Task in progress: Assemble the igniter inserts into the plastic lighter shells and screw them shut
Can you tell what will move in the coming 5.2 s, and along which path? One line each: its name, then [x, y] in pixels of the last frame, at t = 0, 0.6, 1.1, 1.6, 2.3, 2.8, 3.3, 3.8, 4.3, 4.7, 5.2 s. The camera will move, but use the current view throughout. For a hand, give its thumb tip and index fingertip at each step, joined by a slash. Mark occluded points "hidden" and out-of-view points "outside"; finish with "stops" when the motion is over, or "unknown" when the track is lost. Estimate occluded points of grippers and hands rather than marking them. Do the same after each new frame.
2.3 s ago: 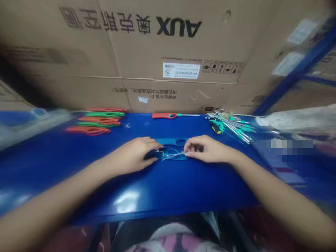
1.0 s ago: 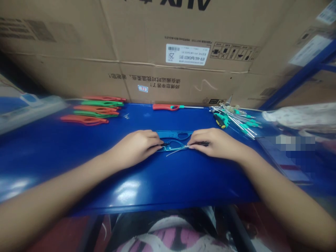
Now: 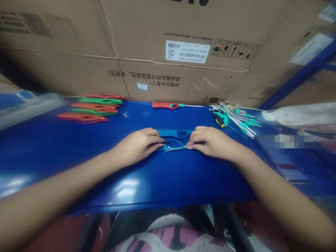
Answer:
blue lighter shell half with igniter: [169, 146] [171, 149] [170, 150] [171, 154] [171, 153] [171, 153] [173, 151] stops
metal nozzle tube with wires and green collar: [186, 148] [188, 150] [188, 152] [183, 156] [183, 156] [185, 157] [197, 153] [193, 151] [192, 151] [193, 152] [190, 153]
left hand: [163, 145]/[166, 144] [165, 147]/[170, 146] [166, 148]/[170, 147] [170, 153]/[173, 150] [170, 158]/[173, 148] [170, 159]/[175, 148] [168, 157]/[173, 150] [165, 154]/[170, 150] [166, 153]/[170, 151] [165, 153]/[171, 148] [166, 154]/[173, 147]
right hand: [189, 147]/[189, 150] [189, 149]/[190, 151] [188, 151]/[190, 150] [176, 150]/[175, 151] [180, 148]/[181, 150] [180, 149]/[183, 150] [188, 142]/[188, 143] [195, 153]/[197, 153] [196, 151]/[200, 155] [189, 148]/[196, 151] [188, 154]/[196, 154]

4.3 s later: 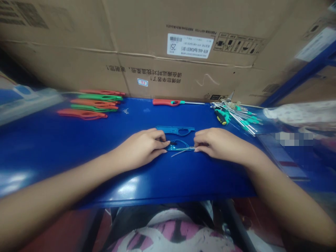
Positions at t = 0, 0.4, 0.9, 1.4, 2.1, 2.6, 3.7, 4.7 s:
metal nozzle tube with wires and green collar: [193, 148] [194, 149] [191, 150] [189, 148] [185, 148] [181, 148] [184, 148] [205, 145]
right hand: [197, 148]/[201, 152] [191, 145]/[197, 148] [189, 151]/[197, 151] [190, 150]/[188, 147] [187, 148]/[186, 145] [183, 149]/[182, 148] [189, 148]/[188, 150] [197, 124]/[194, 127]

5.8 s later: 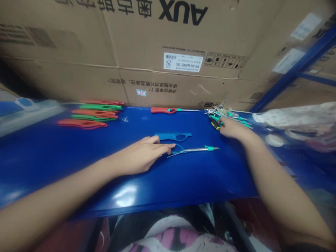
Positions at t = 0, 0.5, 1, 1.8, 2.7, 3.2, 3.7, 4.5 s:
blue lighter shell half with igniter: [173, 150] [174, 150] [174, 150] [171, 151] [170, 153] [169, 155] stops
small green plastic trigger: hidden hidden [206, 133] [191, 137] [178, 150] [176, 152] stops
left hand: [158, 154]/[167, 157] [157, 154]/[169, 158] [162, 156]/[171, 155] [164, 156]/[168, 151] [166, 157]/[172, 149] [167, 159]/[172, 151] [167, 161]/[172, 152] [168, 160]/[177, 151]
right hand: [222, 131]/[217, 125] [221, 135]/[219, 132] [203, 139]/[202, 131] [191, 140]/[193, 136] [184, 151]/[185, 152] [183, 153]/[184, 157] [183, 153]/[184, 158] [184, 155]/[187, 159]

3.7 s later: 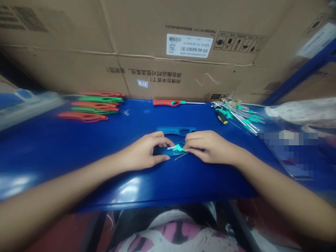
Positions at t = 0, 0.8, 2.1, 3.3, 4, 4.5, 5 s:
metal nozzle tube with wires and green collar: [186, 153] [186, 153] [185, 158] [216, 152] stops
left hand: [170, 157]/[175, 147] [170, 156]/[180, 147] [170, 157]/[178, 154] [168, 160]/[174, 150] stops
right hand: [187, 149]/[188, 154] [188, 151]/[191, 155] [186, 154]/[187, 156] [233, 108]/[228, 103] [225, 110]/[228, 105] [224, 110]/[227, 107] [223, 111]/[227, 111]

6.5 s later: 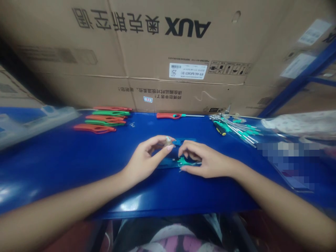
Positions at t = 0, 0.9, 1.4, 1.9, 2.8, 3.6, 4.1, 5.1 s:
blue lighter shell half with igniter: [169, 163] [172, 164] [172, 164] [176, 164] stops
clear gas tank insert with valve: [167, 141] [167, 149] [172, 155] [174, 157] [174, 159] [176, 160] stops
left hand: [174, 147]/[174, 143] [173, 152]/[171, 147] [174, 153]/[170, 163] [176, 155]/[177, 160] [176, 158]/[177, 161] [176, 159]/[177, 161] [177, 160]/[178, 163] [176, 161]/[178, 165]
right hand: [183, 169]/[180, 158] [183, 167]/[186, 166] [181, 166]/[182, 165] [180, 162]/[181, 163] [179, 163]/[182, 165] stops

